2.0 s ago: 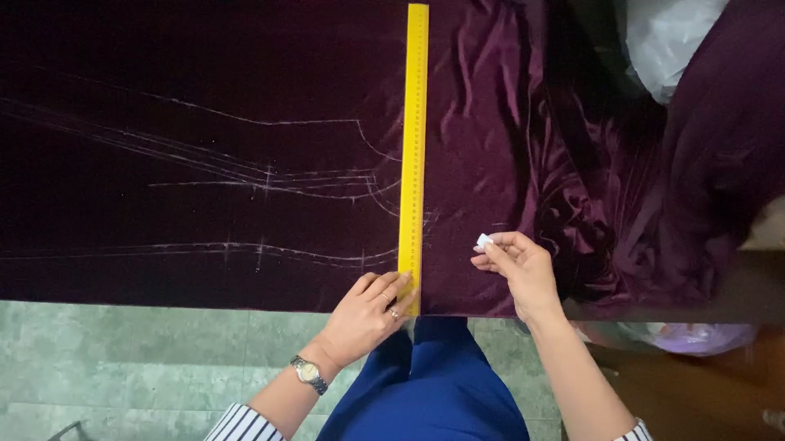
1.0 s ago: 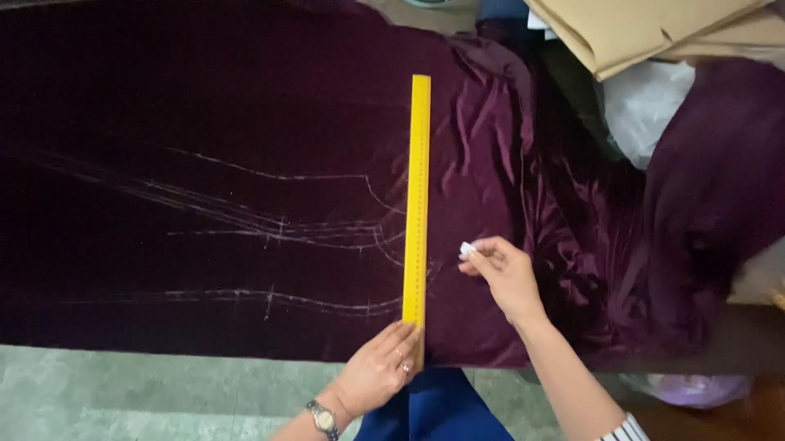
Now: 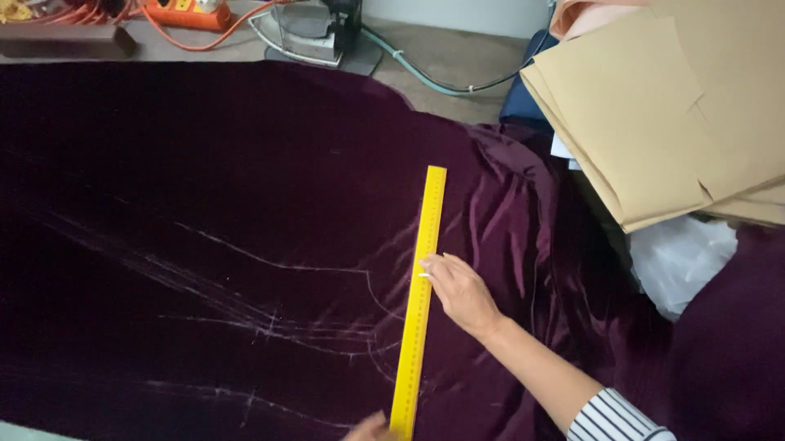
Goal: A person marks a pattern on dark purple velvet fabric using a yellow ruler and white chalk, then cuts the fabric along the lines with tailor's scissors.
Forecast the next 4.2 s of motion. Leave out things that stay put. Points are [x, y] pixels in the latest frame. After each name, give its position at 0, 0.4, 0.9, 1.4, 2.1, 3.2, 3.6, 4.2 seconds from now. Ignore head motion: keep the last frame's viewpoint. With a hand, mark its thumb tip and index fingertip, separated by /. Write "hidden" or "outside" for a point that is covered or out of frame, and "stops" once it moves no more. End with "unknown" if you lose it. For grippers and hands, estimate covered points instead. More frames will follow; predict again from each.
yellow ruler: [418, 306] [416, 300] [416, 300] [416, 300] [416, 300] [414, 292] [414, 285] [311, 277]
white tailor's chalk: [424, 274] [429, 268] [460, 190] [440, 162] [433, 161] [499, 260] [490, 293] [482, 305]
right hand: [426, 276]/[427, 272] [429, 268]/[436, 272] [459, 197]/[462, 197] [445, 161]/[441, 158] [436, 160]/[434, 157] [504, 264]/[504, 262] [496, 298]/[495, 295] [485, 312]/[488, 308]

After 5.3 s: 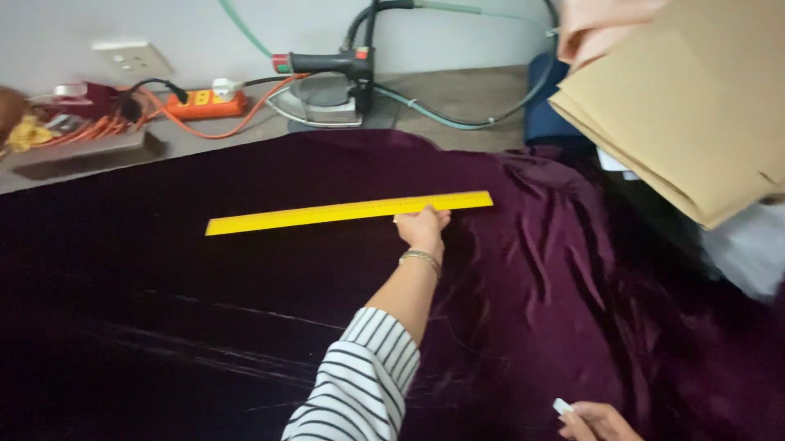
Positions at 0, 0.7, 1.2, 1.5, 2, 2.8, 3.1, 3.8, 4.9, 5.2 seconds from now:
yellow ruler: [351, 212] [276, 255] [168, 378] [181, 384] [189, 367] [192, 369] [201, 366] [205, 366] stops
white tailor's chalk: [562, 407] [480, 405] outside outside outside outside outside outside outside outside
left hand: [427, 207]/[420, 210] [286, 326]/[287, 320] outside outside outside outside outside outside outside outside
right hand: [563, 408]/[565, 408] [481, 415]/[484, 411] outside outside outside outside outside outside outside outside

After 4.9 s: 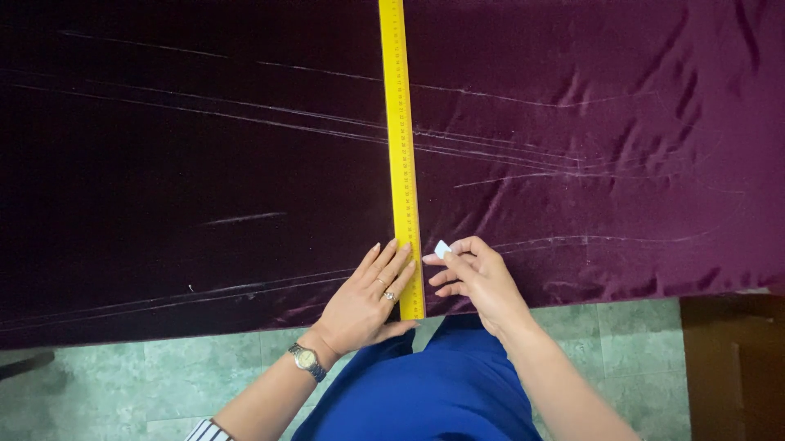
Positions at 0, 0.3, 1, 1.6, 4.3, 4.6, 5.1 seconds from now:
white tailor's chalk: [442, 249] [460, 237] [465, 234] [467, 237] [399, 81] [397, 80] [397, 59]
left hand: [416, 326]/[418, 264] [412, 325]/[422, 270] [413, 319]/[425, 276] [417, 318]/[423, 277] [385, 219]/[394, 214] [370, 99]/[380, 76] [388, 68]/[389, 17]
right hand: [443, 253]/[444, 254] [461, 242]/[462, 241] [468, 240]/[472, 235] [466, 242]/[466, 229] [398, 84]/[399, 78] [398, 84]/[388, 67] [390, 60]/[400, 62]

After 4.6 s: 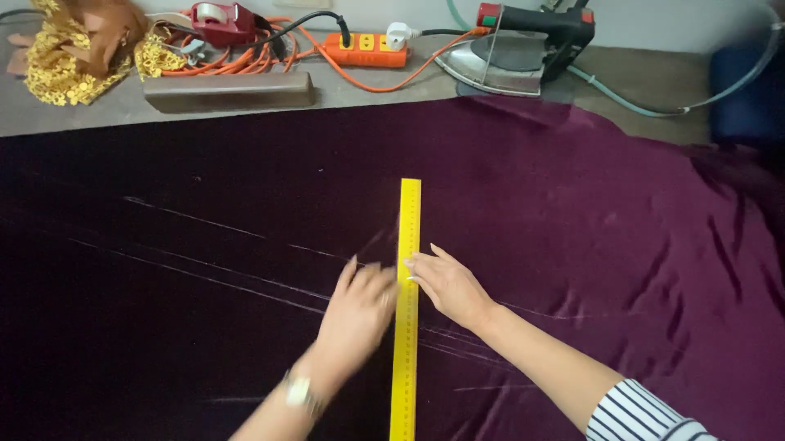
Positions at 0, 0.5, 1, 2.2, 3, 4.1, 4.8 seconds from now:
yellow ruler: [406, 315] [406, 315] [406, 315] [400, 300] [390, 325] [507, 226] [530, 213]
white tailor's chalk: [412, 278] [414, 270] [420, 172] [497, 268] [541, 381] [660, 233] [679, 217]
left hand: [386, 303]/[398, 284] [405, 253]/[411, 210] [405, 259]/[409, 202] [403, 257]/[396, 203] [412, 317]/[387, 291] [376, 221]/[349, 218] [396, 189]/[392, 197]
right hand: [413, 281]/[406, 266] [409, 272]/[417, 272] [422, 171]/[422, 167] [503, 268]/[499, 258] [548, 382]/[540, 377] [665, 240]/[669, 234] [684, 220]/[686, 216]

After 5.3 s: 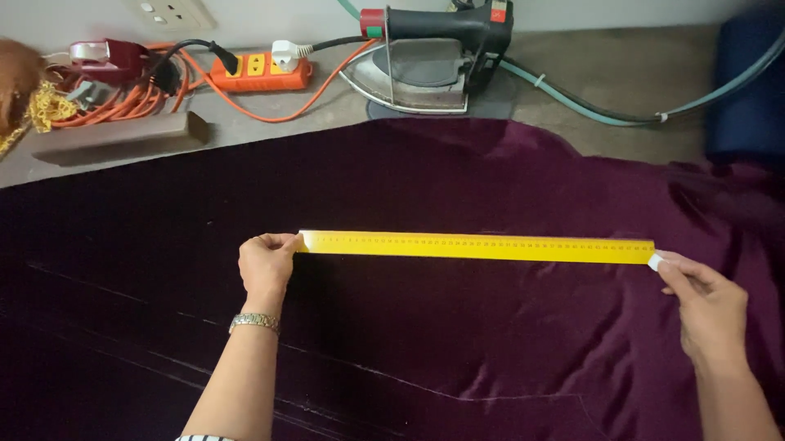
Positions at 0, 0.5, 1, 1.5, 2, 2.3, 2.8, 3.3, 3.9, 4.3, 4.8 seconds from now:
yellow ruler: [476, 247] [465, 247] [455, 244] [457, 244] [465, 245] [476, 246] [471, 239] stops
white tailor's chalk: [655, 262] [657, 263] [655, 260] [657, 261] [662, 251] [426, 221] [330, 210] [322, 218] [319, 221] [310, 229] [408, 230]
left hand: [299, 239]/[299, 243] [298, 242]/[297, 244] [299, 237]/[295, 242] [300, 238]/[295, 243] [298, 240]/[293, 243] [318, 253]/[317, 254] [332, 258]/[320, 238] [330, 253]/[319, 240] [335, 252]/[323, 240] [382, 293]/[366, 256] [376, 287]/[368, 242]
right hand: [660, 263]/[663, 261] [659, 265]/[663, 259] [661, 264]/[658, 260] [662, 264]/[660, 263] [668, 254]/[673, 253] [431, 221]/[428, 213] [336, 210]/[329, 204] [327, 218]/[322, 217] [326, 218]/[322, 218] [318, 226]/[316, 224] [422, 224]/[425, 224]

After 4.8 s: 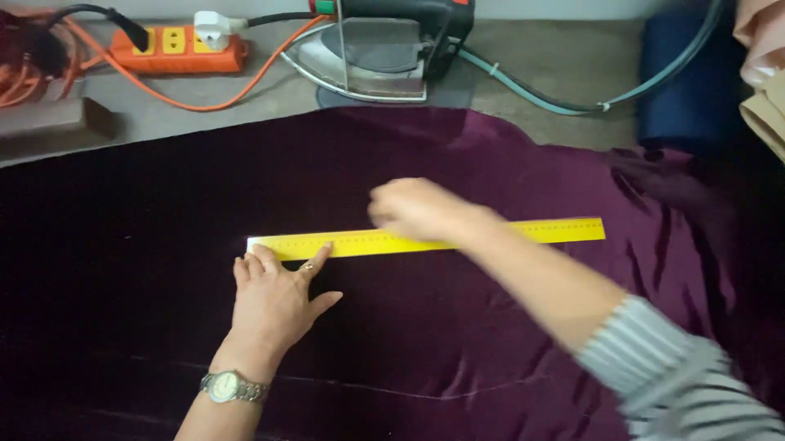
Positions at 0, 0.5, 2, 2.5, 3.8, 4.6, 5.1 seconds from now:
yellow ruler: [427, 241] [427, 241] [427, 241] [427, 241] [427, 241] [438, 249] outside
white tailor's chalk: [370, 233] [486, 226] [405, 224] [470, 221] [630, 217] [644, 347] outside
left hand: [340, 298]/[326, 249] [364, 291]/[354, 253] [448, 256]/[426, 245] [468, 305]/[470, 232] [538, 290]/[546, 222] [399, 247]/[396, 244] [260, 424]/[246, 404]
right hand: [383, 225]/[386, 225] [492, 227]/[484, 221] [413, 221]/[412, 224] [473, 215]/[472, 218] [633, 216]/[629, 220] [648, 353]/[645, 345] outside

